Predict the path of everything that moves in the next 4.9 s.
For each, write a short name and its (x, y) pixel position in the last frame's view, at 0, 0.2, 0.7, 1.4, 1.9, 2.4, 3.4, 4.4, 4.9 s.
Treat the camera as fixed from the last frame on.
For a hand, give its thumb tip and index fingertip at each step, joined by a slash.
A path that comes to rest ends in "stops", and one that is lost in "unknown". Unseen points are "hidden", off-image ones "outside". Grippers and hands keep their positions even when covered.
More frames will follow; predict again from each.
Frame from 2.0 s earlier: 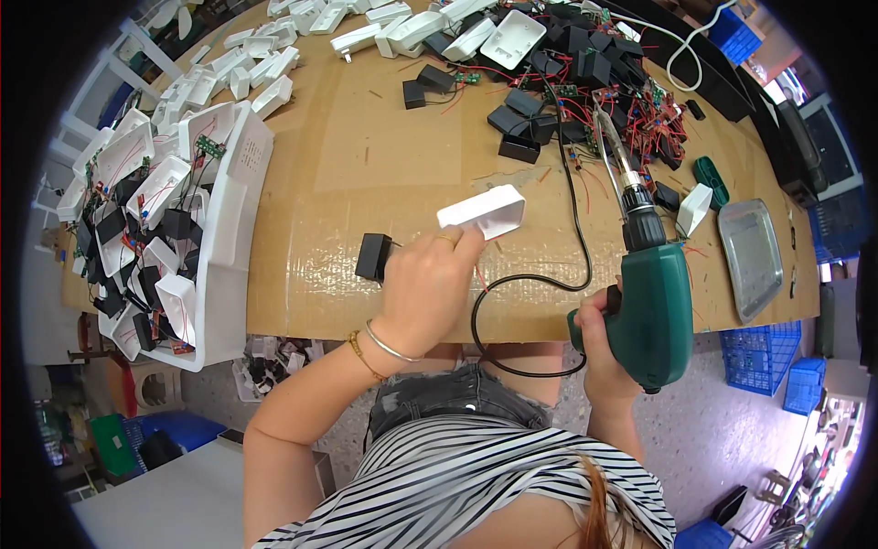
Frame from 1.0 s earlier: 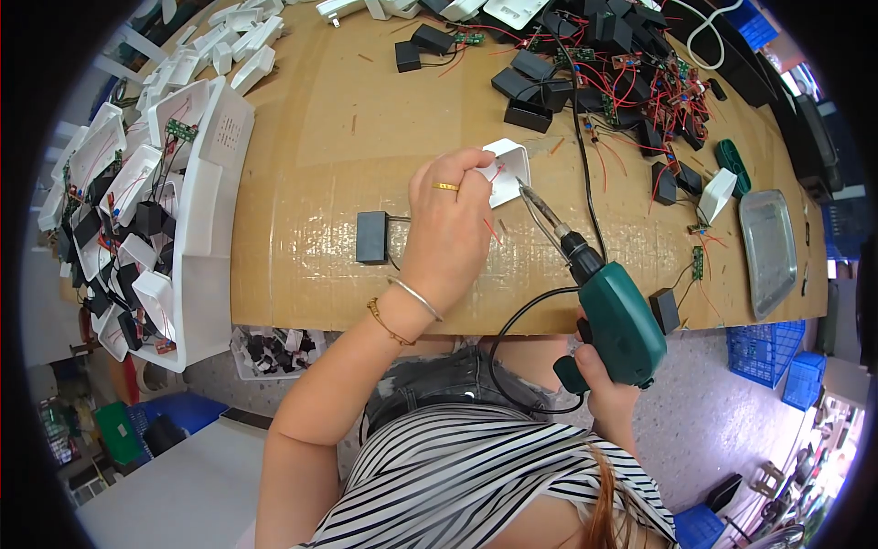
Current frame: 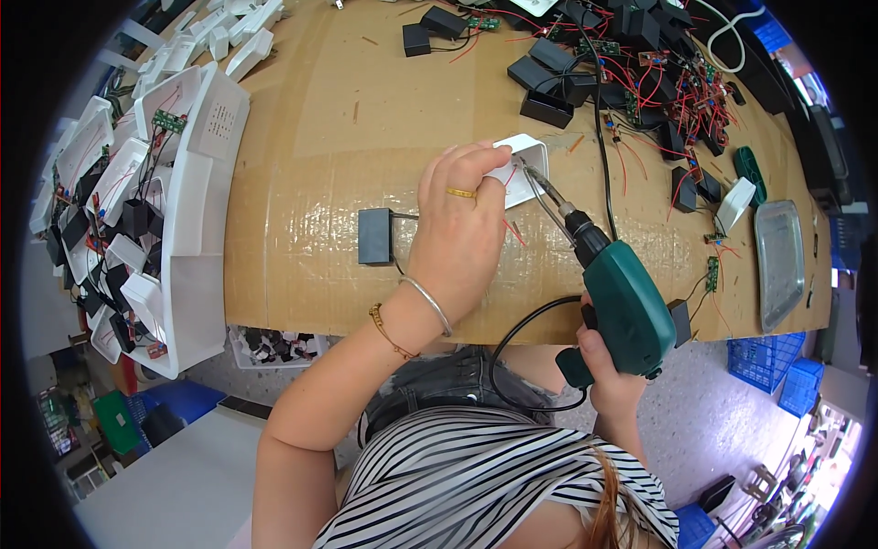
green soldering gun: (621, 292) (622, 291) (622, 288) (625, 285) (639, 289) (629, 283) (636, 290) (647, 305) (652, 312)
black capacitor with wired circuit board: (375, 236) (374, 237) (374, 236) (375, 235) (374, 236) (374, 236) (373, 235) (371, 233) (393, 241)
left hand: (493, 207)/(498, 189) (494, 207)/(498, 184) (498, 208)/(498, 189) (499, 207)/(499, 191) (500, 205)/(499, 189) (499, 205)/(499, 189) (499, 205)/(499, 189) (506, 238)/(507, 213) (527, 201)/(519, 194)
right hand: (579, 338)/(599, 293) (580, 336)/(600, 291) (584, 334)/(600, 292) (589, 328)/(599, 300) (600, 332)/(607, 293) (594, 328)/(603, 291) (603, 332)/(609, 293) unknown

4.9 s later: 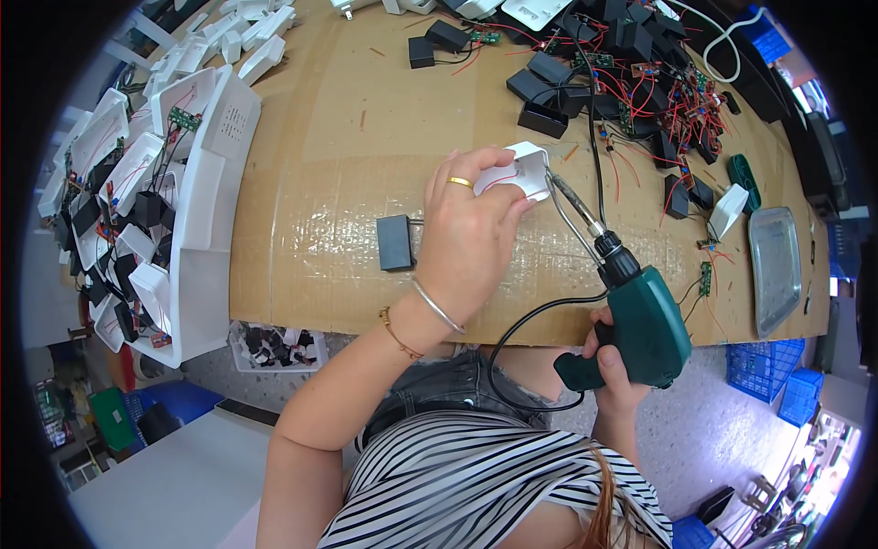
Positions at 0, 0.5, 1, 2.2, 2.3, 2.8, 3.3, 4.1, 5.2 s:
green soldering gun: (643, 313) (635, 310) (623, 290) (622, 277) (621, 277) (639, 297) (622, 279) (625, 272) (655, 301)
left hand: (522, 207)/(515, 201) (507, 183)/(504, 182) (504, 185)/(504, 182) stops
right hand: (604, 351)/(610, 306) (596, 346)/(605, 306) (582, 333)/(596, 297) (587, 321)/(591, 296) (585, 320)/(590, 293) (602, 339)/(608, 295) (588, 327)/(601, 286) (593, 315)/(597, 287) (619, 344)/(621, 295)

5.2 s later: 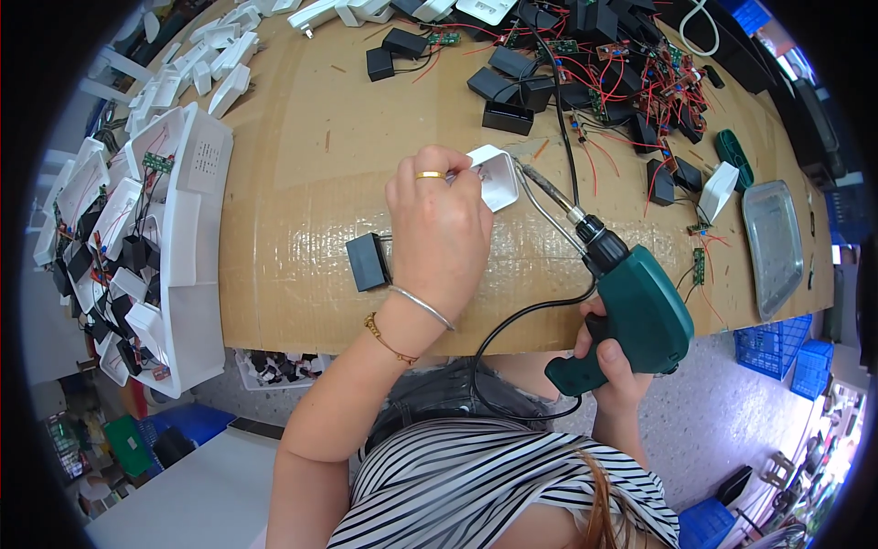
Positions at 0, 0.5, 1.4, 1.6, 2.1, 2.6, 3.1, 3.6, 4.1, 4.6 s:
green soldering gun: (641, 298) (638, 293) (642, 356) (630, 368) (609, 365) (614, 359) (650, 403) (642, 396) (640, 402) (608, 379)
white plastic housing: (487, 178) (484, 180) (488, 241) (492, 239) (501, 237) (498, 240) (482, 243) (494, 246) (501, 249) (511, 242)
black capacitor with wired circuit board: (368, 262) (366, 263) (355, 278) (357, 280) (368, 284) (368, 288) (365, 289) (359, 287) (364, 280) (371, 280)
left hand: (470, 199)/(470, 184) (479, 211)/(471, 187) (481, 257)/(476, 247) (485, 249)/(481, 238) (493, 243)/(486, 241) (495, 245)/(489, 239) (484, 283)/(486, 264) (482, 264)/(492, 248) (497, 265)/(485, 252) (496, 250)/(494, 244)
right hand: (603, 347)/(605, 293) (600, 344)/(603, 291) (606, 407)/(607, 343) (589, 407)/(597, 349) (563, 400)/(595, 350) (570, 395)/(585, 358) (594, 440)/(610, 373) (591, 435)/(607, 365) (592, 434)/(602, 374) (564, 408)/(593, 356)

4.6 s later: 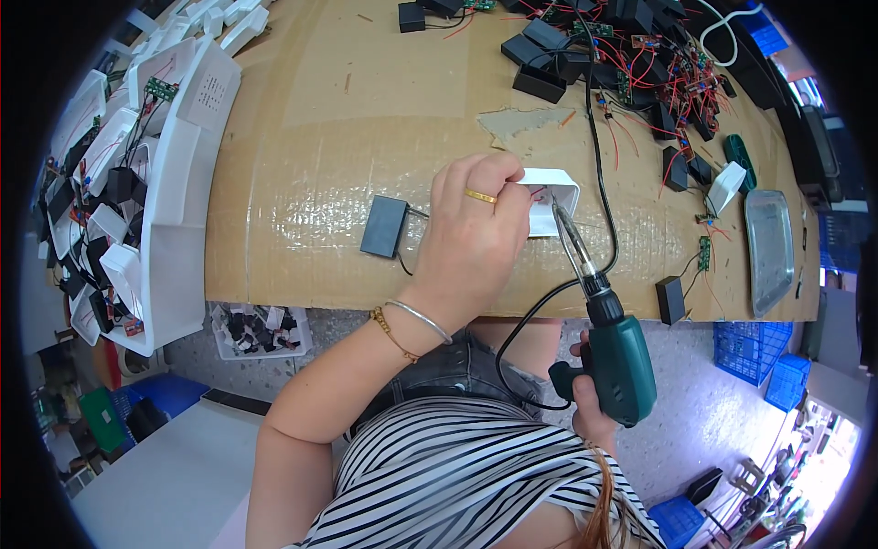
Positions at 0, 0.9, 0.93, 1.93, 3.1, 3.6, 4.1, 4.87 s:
green soldering gun: (617, 354) (619, 338) (620, 338) (626, 331) (634, 332) (631, 328) (637, 332) (659, 364)
black capacitor with wired circuit board: (384, 226) (401, 241) stops
left hand: (520, 208)/(522, 200) (535, 217)/(531, 201) (535, 217)/(531, 201) (534, 216)/(532, 202) (534, 218)/(532, 203) (534, 218)/(534, 205) (535, 210)/(541, 201) (534, 218)/(532, 200)
right hand: (574, 380)/(600, 331) (572, 363)/(598, 320) (573, 364)/(598, 320) (583, 360)/(599, 324) (594, 360)/(606, 325) (591, 357)/(601, 326) (595, 361)/(607, 326) (614, 392)/(622, 345)

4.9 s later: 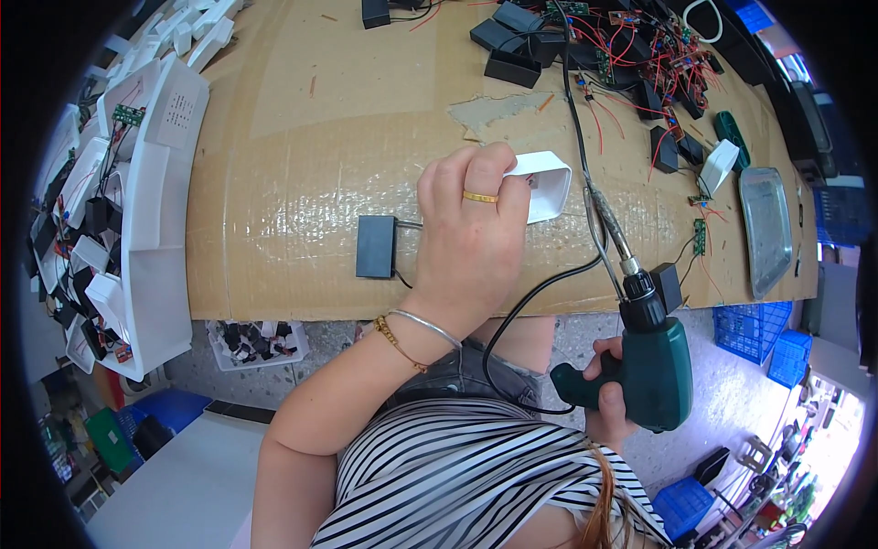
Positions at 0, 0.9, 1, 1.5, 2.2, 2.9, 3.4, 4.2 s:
green soldering gun: (654, 357) (689, 273) (677, 260) (678, 227) (672, 226) (673, 214) (675, 210) (683, 210)
white plastic housing: (531, 185) (474, 126) (376, 95) hidden hidden hidden hidden hidden
black capacitor with wired circuit board: (376, 246) (438, 191) (365, 266) hidden hidden hidden hidden hidden
white plastic housing: hidden hidden hidden hidden hidden hidden (448, 80) (432, 103)
left hand: (513, 212)/(510, 194) (476, 178)/(440, 89) (406, 137)/(332, 51) unknown
right hand: (608, 390)/(615, 338) (679, 311)/(646, 278) (672, 294)/(637, 264) (680, 258)/(644, 235) (673, 265)/(629, 234) (678, 244)/(641, 216) (680, 240)/(643, 211) (686, 240)/(651, 209)

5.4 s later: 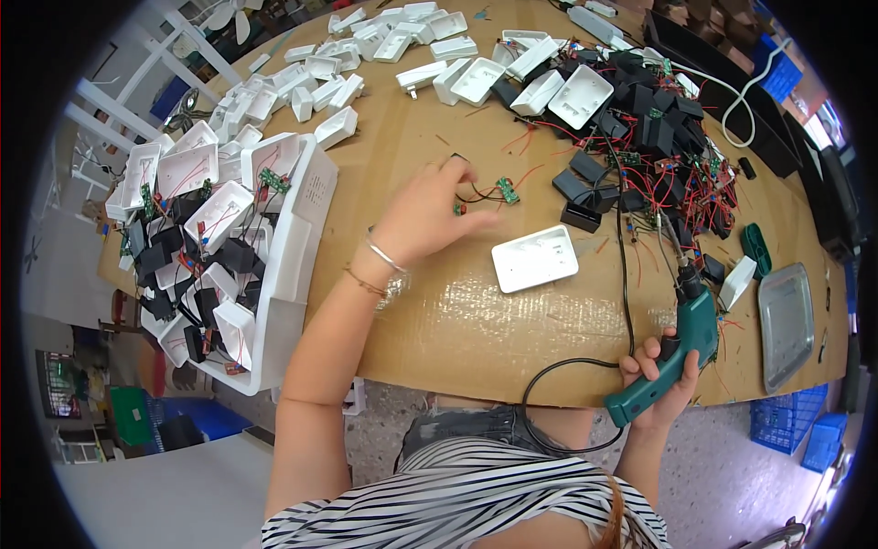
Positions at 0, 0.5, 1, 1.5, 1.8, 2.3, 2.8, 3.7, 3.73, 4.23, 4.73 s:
green soldering gun: (694, 325) (696, 323) (697, 329) (697, 341) (681, 356) (650, 345) (680, 383) (637, 396) (636, 396) (636, 386) (637, 385)
white plastic housing: (535, 259) (535, 259) (535, 259) (535, 259) (535, 259) (535, 259) (550, 301) (565, 287) stops
black capacitor with wired circuit board: (375, 233) (369, 241) (360, 256) (375, 289) (429, 333) (435, 338) (425, 330) (440, 327) stops
black capacitor with wired circuit board: (457, 163) (450, 180) stops
left hand: (475, 226)/(468, 187) (466, 218)/(463, 209) (451, 225)/(448, 219) (466, 249)/(461, 246) (539, 340)/(541, 320) (544, 367)/(548, 349) (543, 328)/(547, 324) (552, 298)/(551, 286) stops
right hand: (696, 351)/(670, 328) (695, 350)/(672, 325) (694, 353)/(670, 327) (683, 373)/(668, 331) (590, 387)/(635, 332) (574, 367)/(605, 328) (602, 392)/(642, 359) (598, 420)/(616, 400) (599, 418)/(615, 402) (598, 414)/(617, 385) (598, 413)/(617, 385)

